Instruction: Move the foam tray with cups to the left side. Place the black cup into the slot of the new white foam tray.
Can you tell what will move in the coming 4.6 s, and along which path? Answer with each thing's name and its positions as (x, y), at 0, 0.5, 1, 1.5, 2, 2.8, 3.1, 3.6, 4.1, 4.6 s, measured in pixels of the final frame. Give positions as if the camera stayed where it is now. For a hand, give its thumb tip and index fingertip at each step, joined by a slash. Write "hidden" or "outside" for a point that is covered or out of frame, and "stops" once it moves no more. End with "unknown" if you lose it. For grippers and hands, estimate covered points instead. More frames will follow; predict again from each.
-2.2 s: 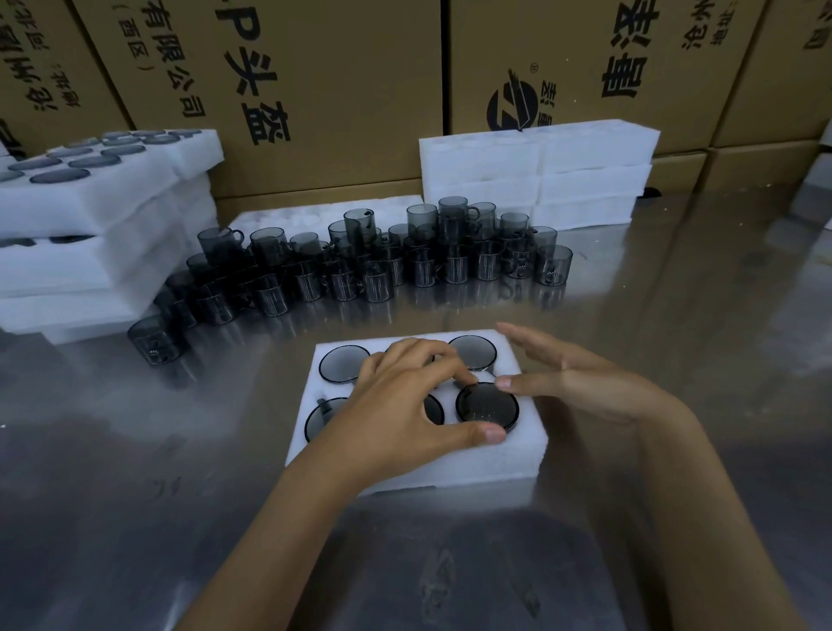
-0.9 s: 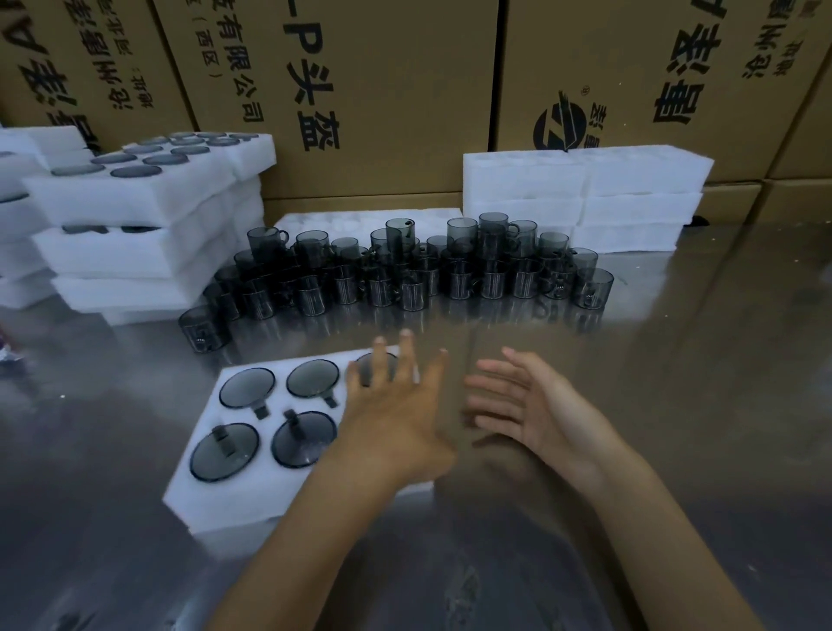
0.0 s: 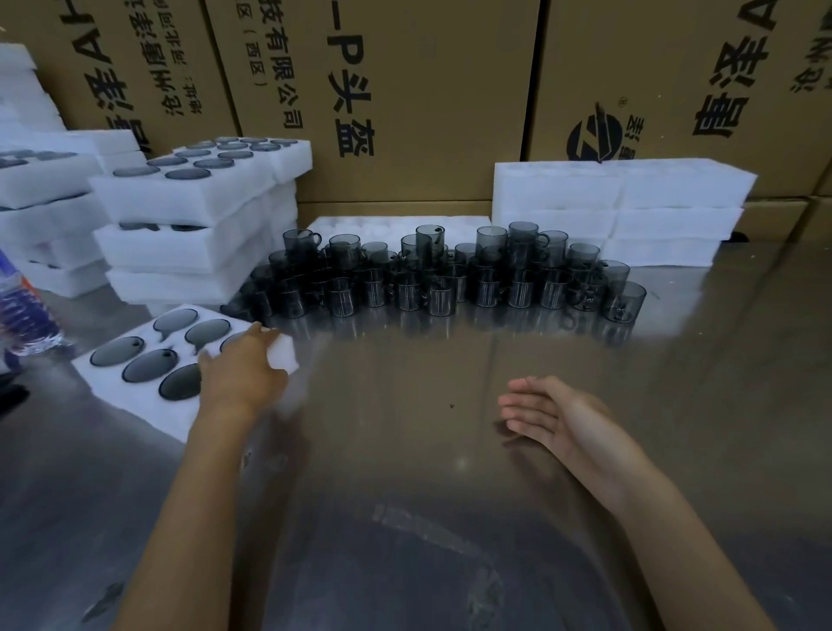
white foam tray filled with cups: (182, 371) (217, 363) (141, 373) (135, 352) (187, 353) stops
white six-slot foam tray: (558, 183) (558, 183) (558, 183) (558, 183) (558, 183) (551, 183) (553, 179) (554, 174) (511, 373) (516, 376)
smoky black glass cup: (183, 381) (233, 375) (161, 379) (181, 349) stops
left hand: (274, 373)/(277, 329) (304, 360)/(327, 323) (247, 357)/(246, 340) (254, 335)/(250, 326) (355, 343)/(345, 306) (513, 312)/(511, 314) (512, 308)/(511, 313) (475, 306)/(489, 301) (394, 332)/(398, 318) (311, 333)/(277, 300)
right hand: (526, 381)/(507, 389) (517, 391)/(498, 400) (515, 392)/(498, 401) (518, 388)/(500, 397) (584, 382)/(572, 366) (547, 203)/(553, 163) (546, 193)/(536, 164) (565, 210)/(558, 161) (513, 380)/(501, 375) (637, 331)/(609, 329)

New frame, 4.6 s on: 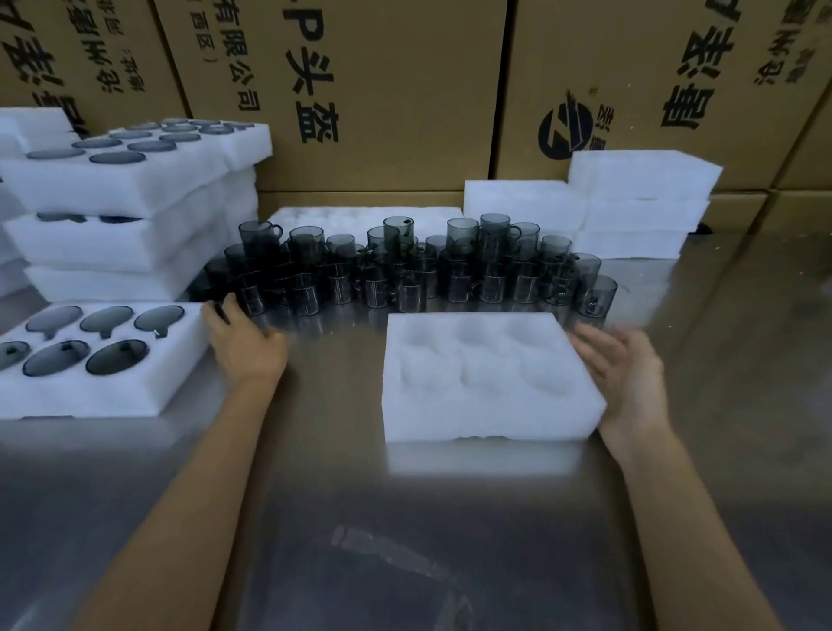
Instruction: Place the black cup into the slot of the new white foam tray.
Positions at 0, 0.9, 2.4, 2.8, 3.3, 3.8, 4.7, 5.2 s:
white six-slot foam tray: (487, 375) (464, 386) (475, 406) stops
smoky black glass cup: (224, 307) (242, 293) (445, 328) (429, 344) (402, 341) (396, 334) (400, 348) (400, 353)
left hand: (269, 333)/(230, 299) (274, 307)/(265, 300) (450, 386)/(458, 322) (444, 383)/(429, 301) (419, 368)/(397, 307) (410, 358)/(393, 301) (400, 353)/(400, 320) (387, 356)/(386, 320)
right hand: (609, 327)/(580, 324) (560, 343)/(545, 345) (422, 358)/(448, 304) (417, 367)/(432, 317) (404, 361)/(401, 326) (399, 345)/(397, 313) (420, 344)/(411, 318) (414, 354)/(408, 328)

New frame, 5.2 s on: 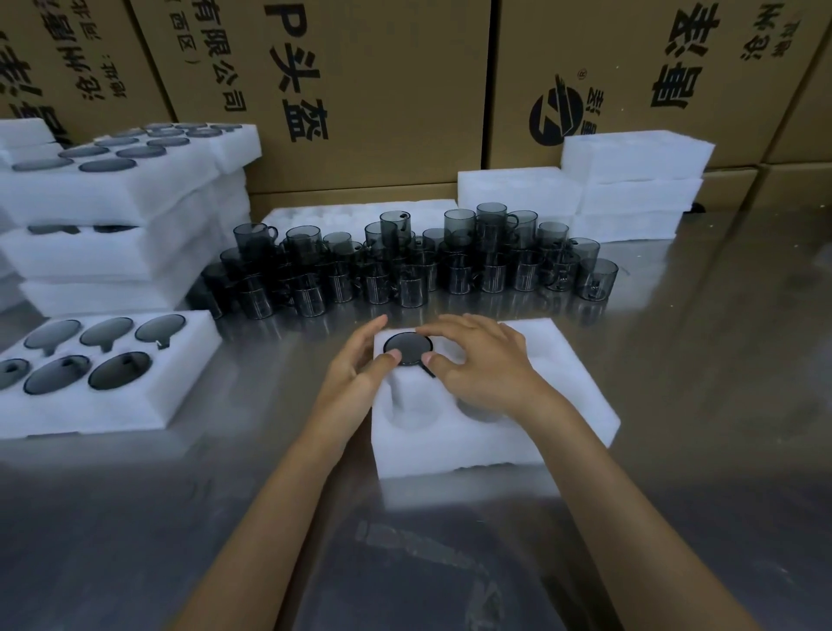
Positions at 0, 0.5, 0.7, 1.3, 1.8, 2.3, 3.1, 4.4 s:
white six-slot foam tray: (487, 397) (491, 411) (495, 419) (480, 411) stops
smoky black glass cup: (412, 290) (412, 290) (412, 290) (412, 289) (420, 301) (429, 286) (457, 318) (477, 335)
left hand: (395, 352)/(392, 316) (397, 358)/(399, 334) (398, 358)/(398, 345) (394, 352)/(397, 348) (393, 354)/(403, 343) (399, 343)/(398, 334) (459, 359)/(450, 294) (475, 360)/(463, 291)
right hand: (423, 349)/(414, 323) (424, 358)/(417, 335) (425, 364)/(415, 344) (415, 302)/(414, 271) (404, 304)/(433, 301) (417, 312)/(433, 261) (470, 346)/(466, 283) (492, 317)/(490, 317)

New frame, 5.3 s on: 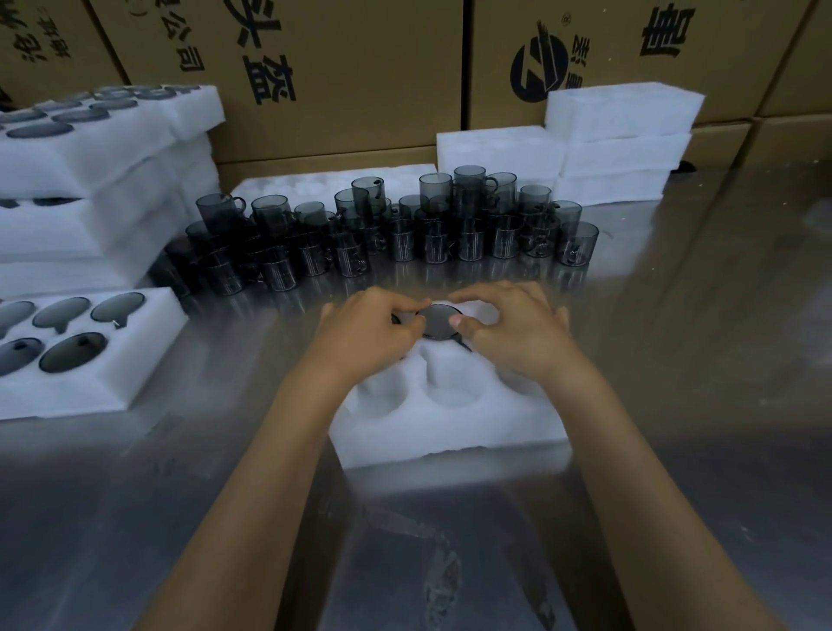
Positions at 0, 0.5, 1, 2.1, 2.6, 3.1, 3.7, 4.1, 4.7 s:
smoky black glass cup: (577, 245) (577, 243) (570, 253) (494, 262) (519, 297) (512, 300) (508, 308) (509, 313) (503, 313)
left hand: (420, 310)/(438, 299) (419, 300)/(425, 301) (420, 303)/(425, 305) (480, 306)/(464, 240) (482, 328)/(495, 258) (471, 333)/(514, 279) (472, 333)/(512, 288) (478, 339)/(518, 324) (478, 317)/(511, 322)
right hand: (453, 312)/(447, 293) (552, 286)/(587, 241) (557, 268)/(578, 262) (491, 302)/(507, 223) (502, 323)/(527, 273) (491, 327)/(520, 285) (530, 293)/(521, 271) (531, 312)/(515, 296) (538, 273)/(550, 238)

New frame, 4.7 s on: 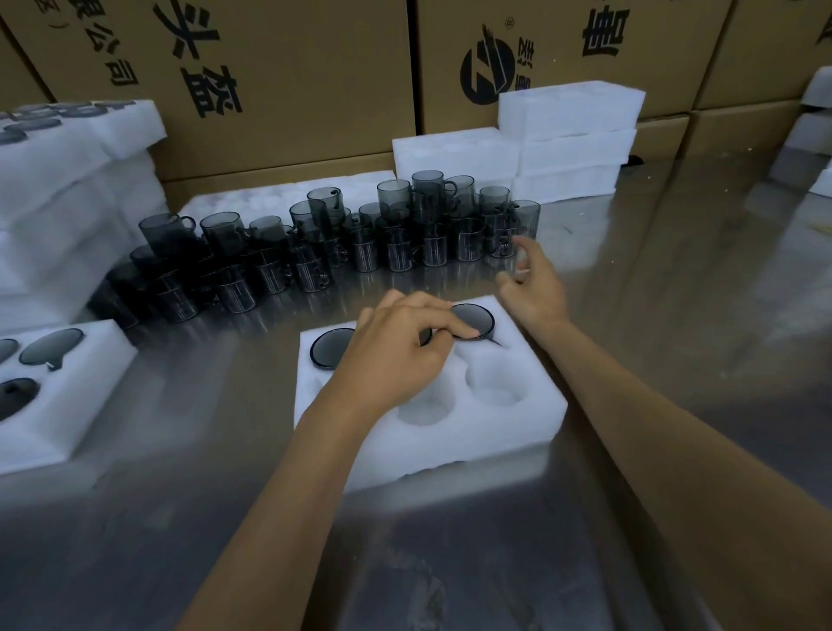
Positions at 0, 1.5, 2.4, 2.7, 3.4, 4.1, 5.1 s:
smoky black glass cup: (503, 246) (512, 297) (505, 360) (497, 362) (496, 367) (500, 370) (497, 377)
left hand: (445, 325)/(478, 329) (490, 358)/(472, 294) (462, 351)/(480, 311) (447, 338)/(453, 309) (451, 334)/(476, 334) (492, 354)/(481, 339) (497, 373)/(460, 298)
right hand: (503, 274)/(512, 239) (467, 297)/(511, 261) (508, 309)/(516, 324) (507, 308)/(507, 317) (506, 323)/(531, 337) (479, 324)/(491, 334) (514, 299)/(513, 299)

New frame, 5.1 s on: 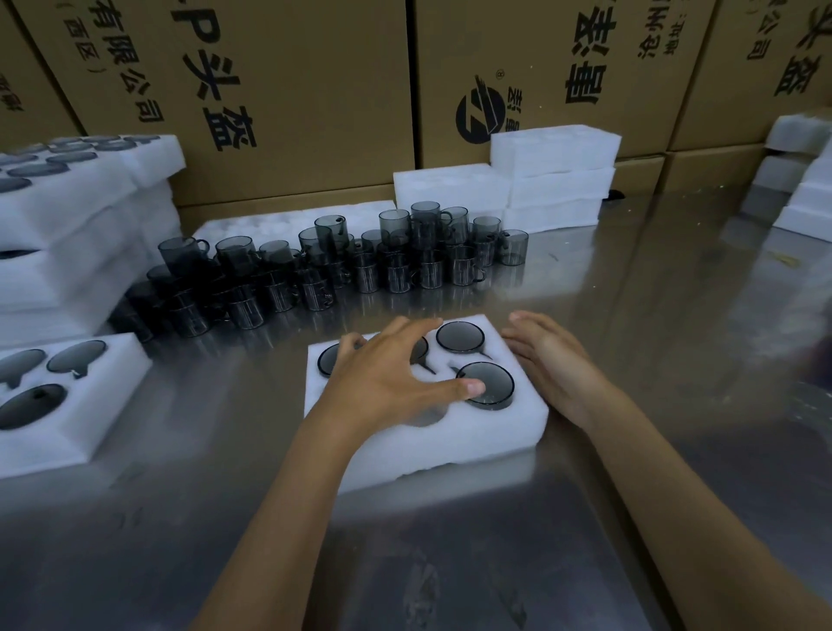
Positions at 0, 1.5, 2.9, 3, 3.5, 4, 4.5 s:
smoky black glass cup: (463, 269) (530, 287) (409, 380) (411, 383) (413, 388) (417, 400) (415, 399)
left hand: (485, 380)/(454, 316) (443, 343)/(443, 333) (392, 312)/(387, 370) (395, 341)/(379, 359) (407, 358)/(396, 363) (408, 382)/(369, 323) (404, 378)/(377, 325)
right hand: (502, 318)/(502, 318) (566, 307)/(556, 302) (422, 347)/(414, 356) (422, 350)/(415, 357) (419, 351)/(419, 366) (418, 385)/(427, 320) (422, 357)/(431, 327)

